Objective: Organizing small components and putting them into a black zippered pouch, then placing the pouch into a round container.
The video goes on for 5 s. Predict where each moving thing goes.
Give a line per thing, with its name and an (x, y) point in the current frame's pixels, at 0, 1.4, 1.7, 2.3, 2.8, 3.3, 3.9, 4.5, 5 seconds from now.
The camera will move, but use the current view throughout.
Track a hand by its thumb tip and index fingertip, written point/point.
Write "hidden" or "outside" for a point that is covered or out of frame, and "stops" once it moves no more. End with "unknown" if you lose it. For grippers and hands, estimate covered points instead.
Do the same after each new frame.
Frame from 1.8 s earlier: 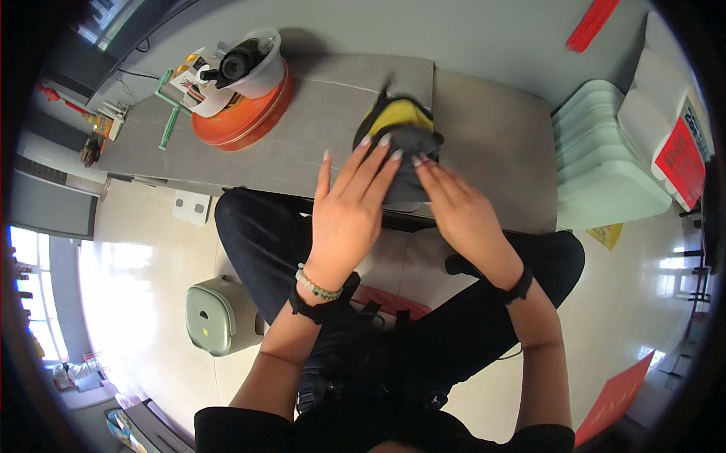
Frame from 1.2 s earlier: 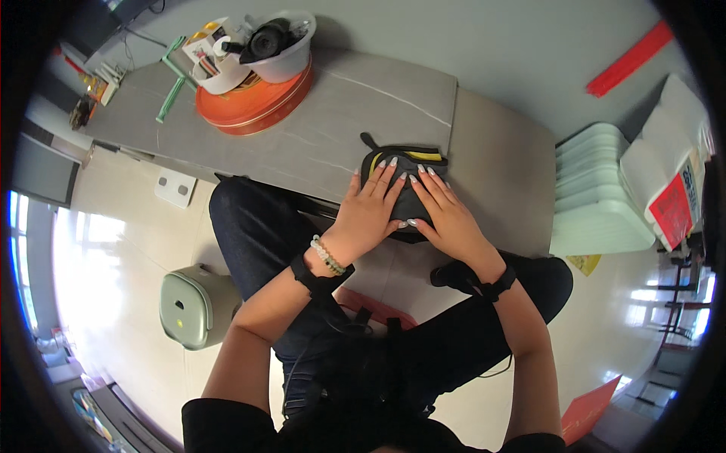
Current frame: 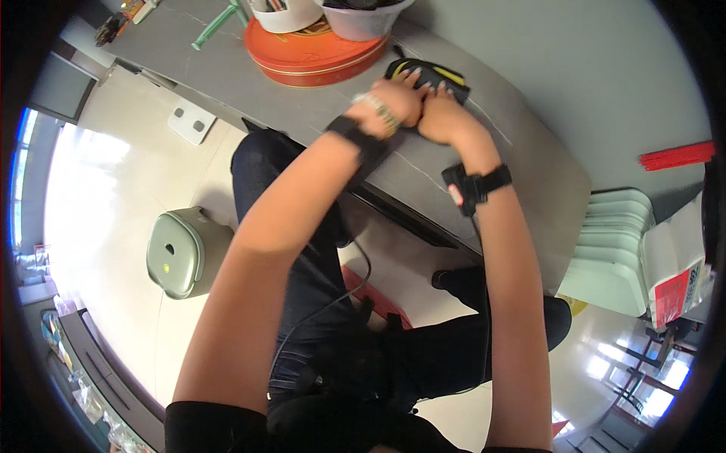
dark grey and yellow pouch-like folded cloth: (427, 91) (394, 178) (451, 208) (332, 140) (448, 192) (478, 194) (421, 150) (422, 154) (434, 157)
translucent plastic tub holding a black item: (363, 16) (363, 16) (363, 16) (363, 16) (363, 16) (363, 16) (363, 16) (374, 3) (540, 110)
left hand: (411, 116)/(424, 89) (366, 217)/(383, 169) (434, 234)/(451, 203) (343, 172)/(350, 127) (430, 234)/(447, 186) (439, 207)/(454, 189) (415, 161)/(424, 155) stops
right hand: (420, 117)/(427, 91) (398, 200)/(395, 172) (457, 240)/(461, 211) (364, 158)/(362, 131) (451, 221)/(456, 194) (464, 224)/(468, 200) (436, 9)/(436, 21) (431, 10)/(420, 25) (579, 148)/(567, 153)

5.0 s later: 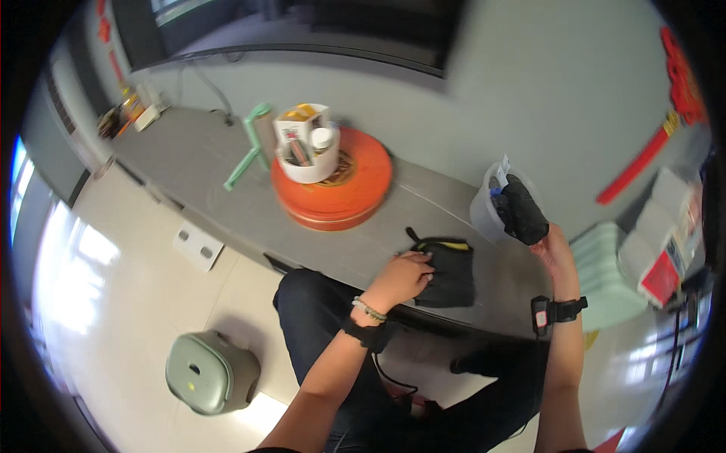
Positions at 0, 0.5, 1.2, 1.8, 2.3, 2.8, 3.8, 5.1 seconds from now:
dark grey and yellow pouch-like folded cloth: (445, 272) (467, 274) (452, 267) (467, 308) (467, 308) (467, 308) (467, 308) (510, 305)
translucent plastic tub holding a black item: (507, 206) (572, 240) (562, 232) (574, 241) stops
white round desk organizer with small items: (307, 145) (307, 145) (307, 145) (307, 145) (307, 145) (304, 145) (361, 273) (355, 257)
left hand: (426, 276)/(431, 268) (420, 274)/(426, 265) (413, 265)/(418, 255) (245, 193)/(235, 168) (276, 168)/(262, 135) (281, 164)/(291, 153) (335, 310)/(327, 271) (332, 279)/(318, 255)
right hand: (543, 217)/(535, 225) (585, 258)/(576, 262) (578, 250)/(569, 251) (446, 202)/(443, 177) (323, 174)/(340, 133) (320, 162)/(323, 131) (372, 302)/(393, 254) (398, 293)/(402, 275)

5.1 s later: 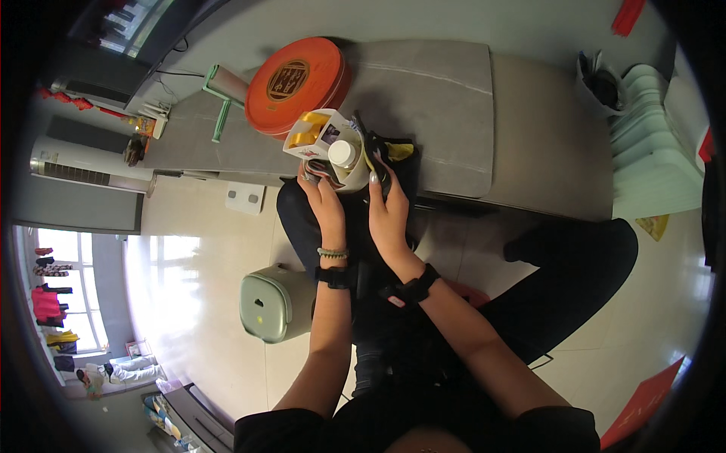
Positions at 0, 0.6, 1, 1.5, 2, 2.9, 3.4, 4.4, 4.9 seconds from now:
dark grey and yellow pouch-like folded cloth: (394, 162) (382, 151) (380, 141) (380, 145) (356, 123) (439, 132) (314, 112) (426, 146) (325, 137)
white round desk organizer with small items: (332, 152) (344, 139) (348, 131) (346, 132) (347, 133) (339, 133) (341, 143) (332, 134) (335, 136)
left hand: (321, 178)/(304, 161) (316, 162)/(292, 156) (317, 144)/(311, 123) (292, 126)/(299, 113) (325, 139)/(315, 117) (331, 135)/(293, 119) (319, 142)/(294, 108) (296, 135)/(283, 113) (305, 138)/(296, 115)
right hand: (375, 176)/(380, 157) (401, 138)/(395, 136) (397, 122)/(394, 119) (410, 137)/(404, 135) (390, 125)/(389, 118) (481, 122)/(469, 117) (357, 108)/(361, 98) (404, 135)/(401, 125) (337, 151)/(345, 138)

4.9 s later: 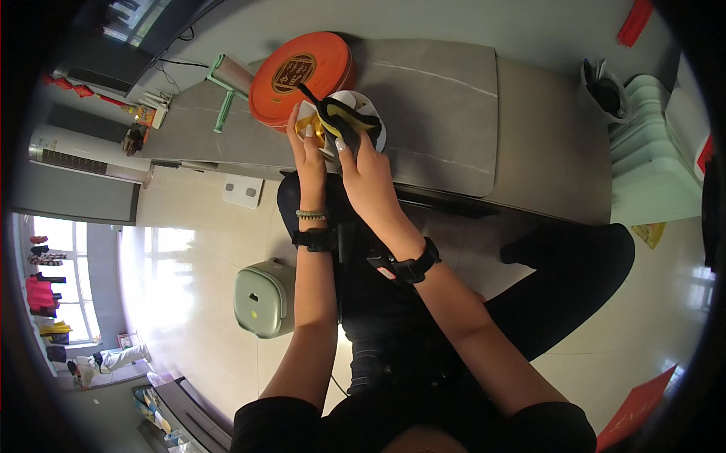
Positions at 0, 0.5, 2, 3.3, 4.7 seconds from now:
dark grey and yellow pouch-like folded cloth: (344, 125) (465, 105) (546, 223) (538, 209) (286, 92)
white round desk organizer with small items: (339, 131) (341, 130) (517, 68) (527, 59) (527, 59)
left hand: (310, 132)/(301, 108) (296, 124)/(279, 102) (481, 25)/(475, 33) (435, 14)/(428, 14) (258, 101)/(256, 102)
right hand: (342, 145)/(350, 132) (494, 95)/(485, 85) (554, 213)/(536, 203) (547, 211)/(533, 207) (304, 117)/(289, 83)

